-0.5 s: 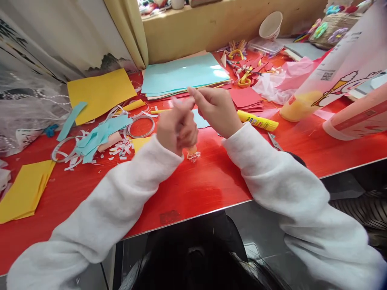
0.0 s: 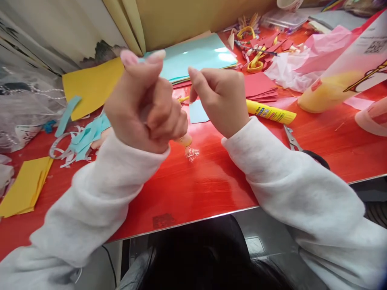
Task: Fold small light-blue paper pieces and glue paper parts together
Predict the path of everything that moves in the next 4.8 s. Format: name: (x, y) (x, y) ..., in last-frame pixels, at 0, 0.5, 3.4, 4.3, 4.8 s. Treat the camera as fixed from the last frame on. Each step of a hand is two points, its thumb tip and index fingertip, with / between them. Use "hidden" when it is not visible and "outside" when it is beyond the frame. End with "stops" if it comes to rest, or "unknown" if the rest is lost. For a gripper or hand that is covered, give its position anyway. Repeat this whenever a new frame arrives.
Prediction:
translucent glue bottle with yellow tip: (169, 129) (188, 142) (190, 118) (186, 133) (166, 114)
left hand: (176, 76)/(159, 130) (192, 75)/(173, 128) (205, 104)/(206, 103) (197, 136)/(198, 139) (186, 125)/(193, 127)
right hand: (185, 68)/(195, 105) (188, 68)/(203, 102) (198, 56)/(202, 97) (196, 66)/(199, 102) (196, 72)/(198, 106)

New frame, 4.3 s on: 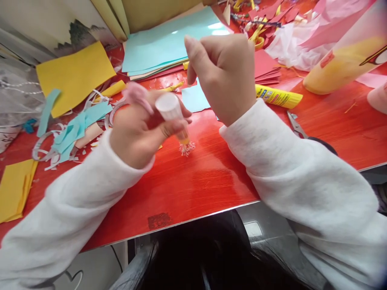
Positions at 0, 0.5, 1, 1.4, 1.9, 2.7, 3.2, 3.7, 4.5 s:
translucent glue bottle with yellow tip: (175, 121) (146, 96) (183, 129) (178, 123) (184, 131) (176, 118) (187, 128) (175, 118) (182, 128)
left hand: (189, 123)/(191, 127) (174, 110)/(183, 112) (196, 134)/(194, 136) (193, 129)/(194, 133) (199, 135)/(191, 138) (189, 124)/(191, 125) (200, 132)/(201, 137) (190, 125)/(187, 129) (191, 134)/(191, 125)
right hand: (182, 26)/(190, 80) (183, 37)/(189, 87) (184, 32)/(190, 83) (185, 31)/(191, 83) (187, 33)/(193, 83) (185, 30)/(191, 82) (182, 23)/(191, 80) (186, 27)/(192, 82) (185, 30)/(191, 83)

